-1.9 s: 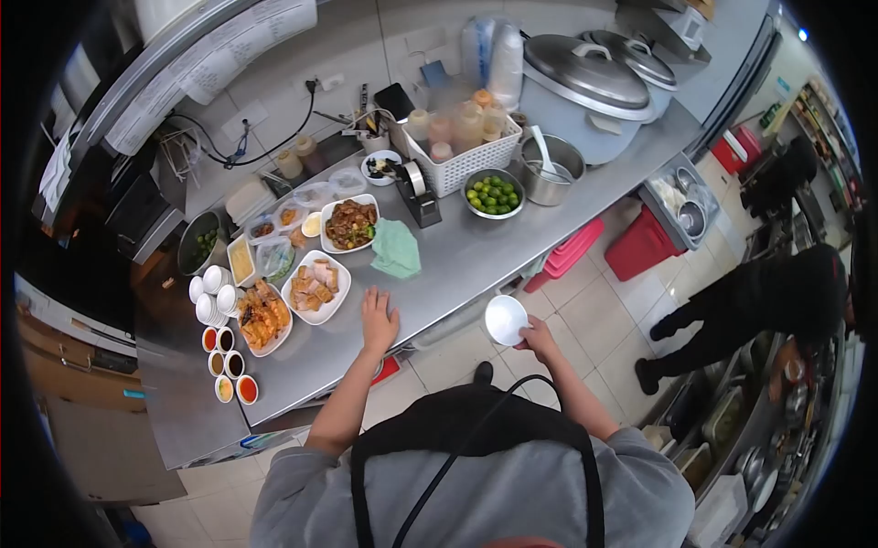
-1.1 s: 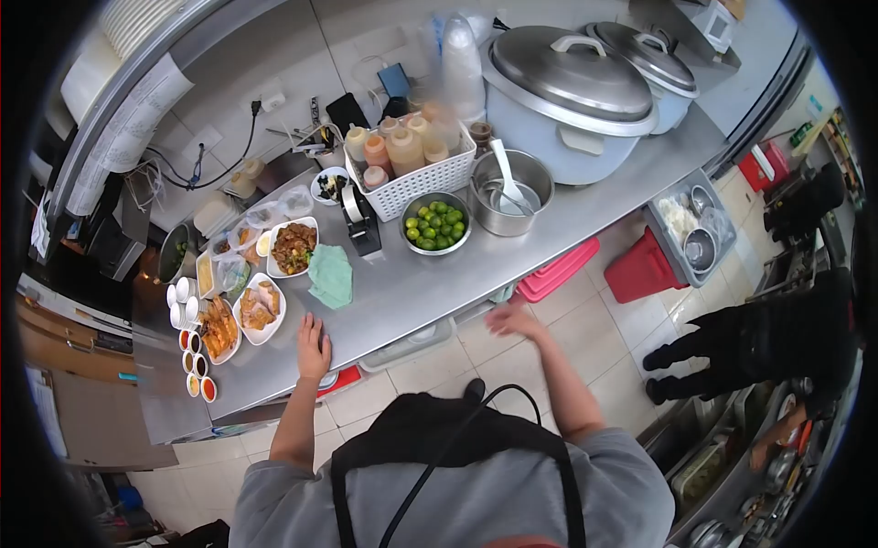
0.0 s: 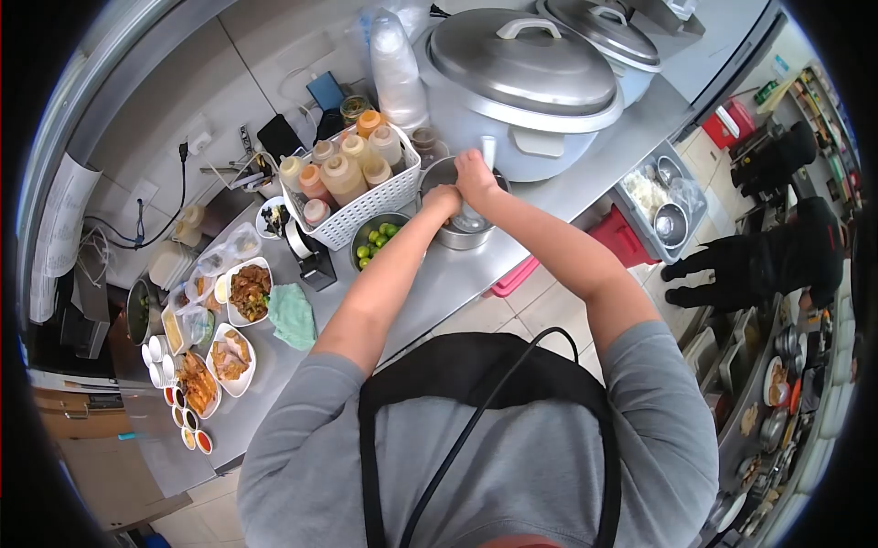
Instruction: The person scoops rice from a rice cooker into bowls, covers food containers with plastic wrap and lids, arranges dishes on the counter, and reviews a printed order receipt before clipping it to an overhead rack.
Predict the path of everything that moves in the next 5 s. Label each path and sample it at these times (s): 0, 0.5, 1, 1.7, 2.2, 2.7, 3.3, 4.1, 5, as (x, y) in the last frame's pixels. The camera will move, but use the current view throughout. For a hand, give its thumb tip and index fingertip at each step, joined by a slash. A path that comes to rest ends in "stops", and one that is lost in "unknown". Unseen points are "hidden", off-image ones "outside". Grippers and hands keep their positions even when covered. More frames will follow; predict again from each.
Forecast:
white plastic rice paddle: (480, 185) (488, 188) (517, 190) (483, 196) (475, 199) (477, 210) (467, 194) (530, 130) (635, 55)
small metal rice mold cup: hidden hidden (471, 181) (456, 165) (448, 156) (447, 151) (434, 155) (461, 169) (397, 176)
left hand: (452, 214)/(454, 211) (457, 200)/(449, 197) (452, 161)/(468, 140) (434, 162)/(440, 137) (437, 158)/(422, 128) (439, 159)/(418, 128) (416, 167)/(400, 136) (432, 170)/(440, 147) (386, 190)/(371, 173)
right hand: (470, 183)/(469, 174) (491, 193)/(490, 188) (515, 193)/(511, 190) (486, 205)/(483, 200) (468, 194)/(469, 191) (485, 215)/(483, 212) (482, 195)/(474, 188) (572, 147)/(562, 130) (654, 68)/(650, 56)

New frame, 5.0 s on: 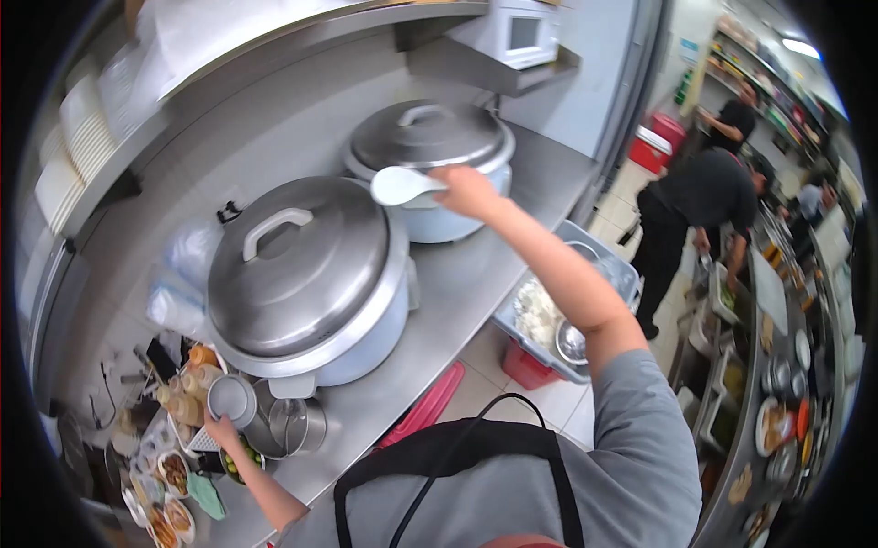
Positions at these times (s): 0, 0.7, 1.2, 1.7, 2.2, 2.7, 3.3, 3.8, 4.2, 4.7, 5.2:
white plastic rice paddle: (416, 185) (407, 110) (322, 104) (276, 151) (413, 136) (422, 151) (436, 155) (430, 179) (466, 164) (456, 90) (441, 152)
small metal rice mold cup: (230, 400) (263, 434) (253, 428) (252, 431) (232, 431) (228, 427) (192, 374) (215, 266) (368, 136) (434, 135) (394, 130)
smaller steel rice cooker lid: (425, 134) (420, 148) (338, 162) (295, 222) stops
left hand: (223, 416)/(209, 403) (268, 450)/(251, 447) (259, 442)/(243, 441) (260, 440)/(243, 440) (243, 445)/(242, 440) (237, 444)/(236, 437) (202, 399)/(201, 392) (218, 296)/(214, 288) (365, 151)/(356, 151) (427, 136)/(428, 144) (405, 141)/(384, 144)
right hand: (437, 197)/(432, 178) (420, 114)/(414, 107) (335, 113)/(332, 111) (287, 153)/(280, 147) (419, 136)/(417, 135) (428, 152)/(429, 153) (439, 158)/(440, 158) (431, 182)/(433, 181) (468, 162)/(477, 161) (450, 104)/(443, 101) (447, 157)/(448, 159)

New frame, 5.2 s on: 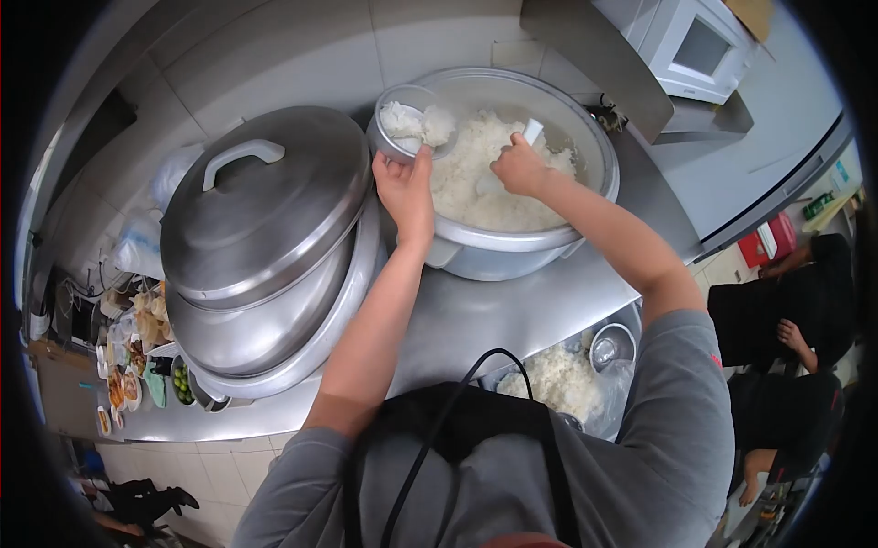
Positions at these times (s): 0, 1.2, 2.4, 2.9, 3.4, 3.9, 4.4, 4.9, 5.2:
white plastic rice paddle: (508, 162) (515, 198) (522, 108) (497, 146) (482, 167) (483, 188) (550, 174) (568, 123) (515, 141)
small metal rice mold cup: (416, 123) (411, 124) (422, 126) (413, 123) (414, 123) (414, 123) (428, 133) (499, 144) (495, 151)
left hand: (423, 151)/(395, 140) (422, 152)/(389, 140) (425, 146)/(409, 143) (421, 149)/(397, 139) (420, 148)/(396, 138) (424, 148)/(397, 138) (434, 149)/(416, 144) (478, 151)/(482, 154) (478, 148)/(485, 152)
right hand: (511, 174)/(513, 175) (508, 209)/(511, 208) (527, 108)/(523, 108) (486, 163)/(487, 164) (464, 185)/(468, 185) (458, 202)/(457, 196) (550, 174)/(549, 178) (567, 128)/(542, 99) (547, 164)/(510, 139)

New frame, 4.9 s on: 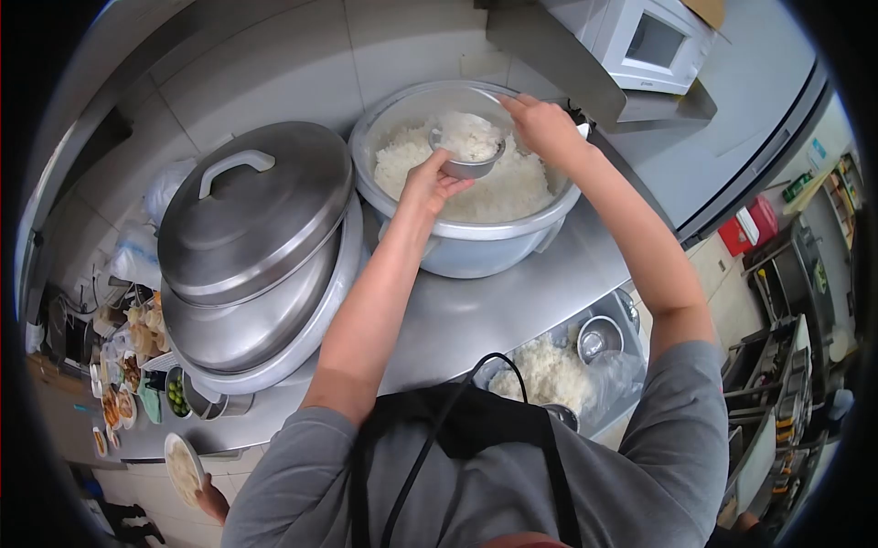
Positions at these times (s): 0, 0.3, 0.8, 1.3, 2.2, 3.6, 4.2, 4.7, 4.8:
white plastic rice paddle: (528, 119) (482, 139) (485, 134) (474, 128) (447, 187) (563, 112) (534, 161) (574, 325) (571, 352)
small metal rice mold cup: (468, 144) (465, 151) (462, 142) (393, 127) (388, 130) (494, 149) (501, 170) (427, 352) (419, 351)
left hand: (449, 150)/(453, 154) (449, 149)/(456, 153) (450, 153)/(455, 151) (396, 145)/(390, 143) (392, 150)/(375, 144) (477, 159)/(480, 158) (479, 175)/(483, 174) (407, 360)/(415, 356) (407, 359)/(413, 356)
right hand: (528, 124)/(504, 100) (512, 157)/(477, 137) (518, 163)/(493, 136) (488, 132)/(477, 121) (425, 201)/(418, 189) (576, 156)/(557, 122) (561, 186)/(541, 156) (578, 350)/(585, 327) (574, 375)/(580, 355)

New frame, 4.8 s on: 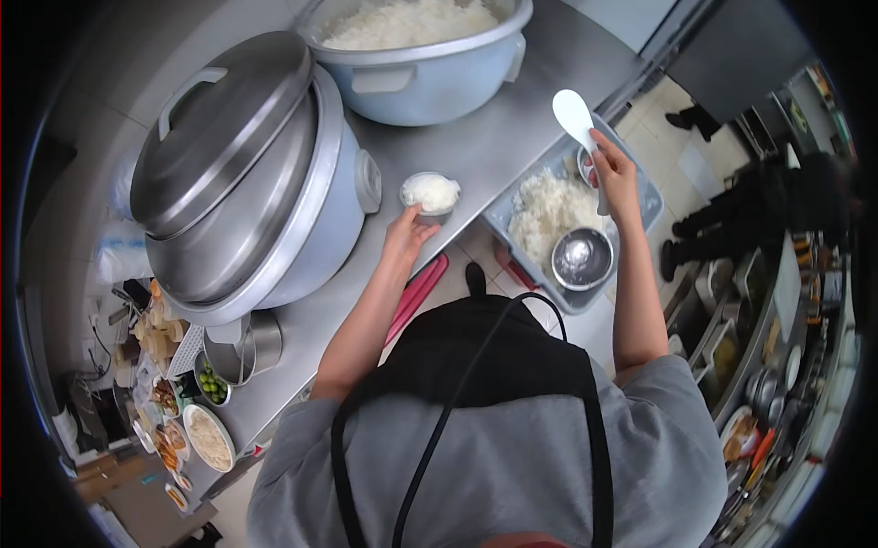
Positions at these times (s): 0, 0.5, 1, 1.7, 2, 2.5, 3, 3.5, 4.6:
white plastic rice paddle: (582, 132) (479, 187) (450, 198) (443, 185) (455, 177) (443, 196) (443, 192) (443, 190) (240, 347)
small metal rice mold cup: (429, 196) (435, 199) (436, 193) (434, 196) (436, 199) (434, 198) (431, 194) (431, 190) (339, 349)
left hand: (420, 206)/(425, 206) (414, 229)/(410, 197) (429, 214)/(435, 195) (427, 211)/(439, 190) (426, 229)/(418, 223) (428, 219)/(416, 216) (422, 218)/(424, 216) (433, 214)/(429, 215) (329, 372)/(336, 362)
right hand: (594, 152)/(591, 133) (492, 203)/(489, 185) (457, 208)/(448, 189) (454, 197)/(446, 188) (462, 187)/(464, 177) (444, 209)/(438, 197) (457, 208)/(447, 194) (453, 201)/(453, 185) (145, 341)/(132, 329)

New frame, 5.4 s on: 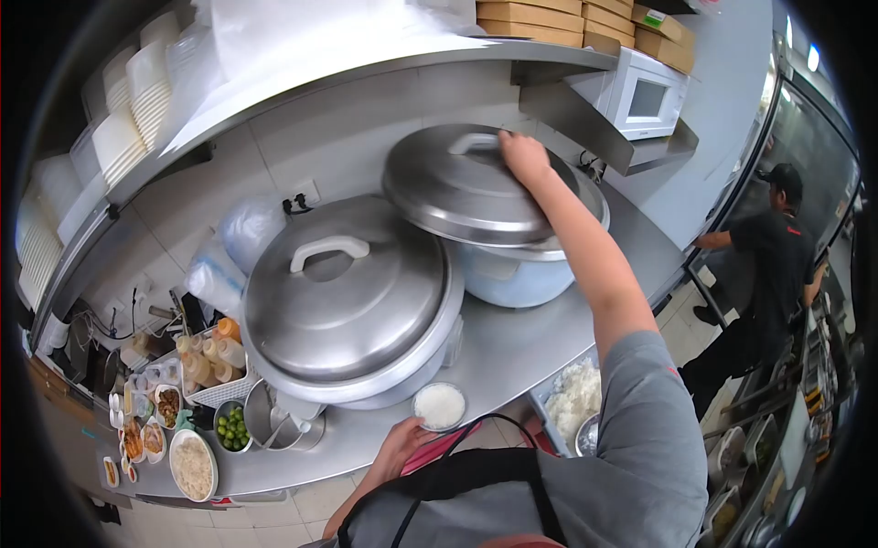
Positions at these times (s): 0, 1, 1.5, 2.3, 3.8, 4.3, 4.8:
small metal rice mold cup: (439, 406) (499, 406) (565, 465) outside (442, 450) (492, 370) (515, 355)
smaller steel rice cooker lid: (480, 182) (531, 199) stops
round white plate: hidden hidden hidden hidden (564, 446) (517, 356) (517, 356)
left hand: (420, 420)/(428, 417) (476, 410)/(484, 410) (547, 459)/(551, 458) outside (413, 462)/(421, 450) (470, 377)/(474, 375) (518, 377)/(523, 361)
right hand: (509, 145)/(508, 140) (689, 285)/(713, 253) unknown

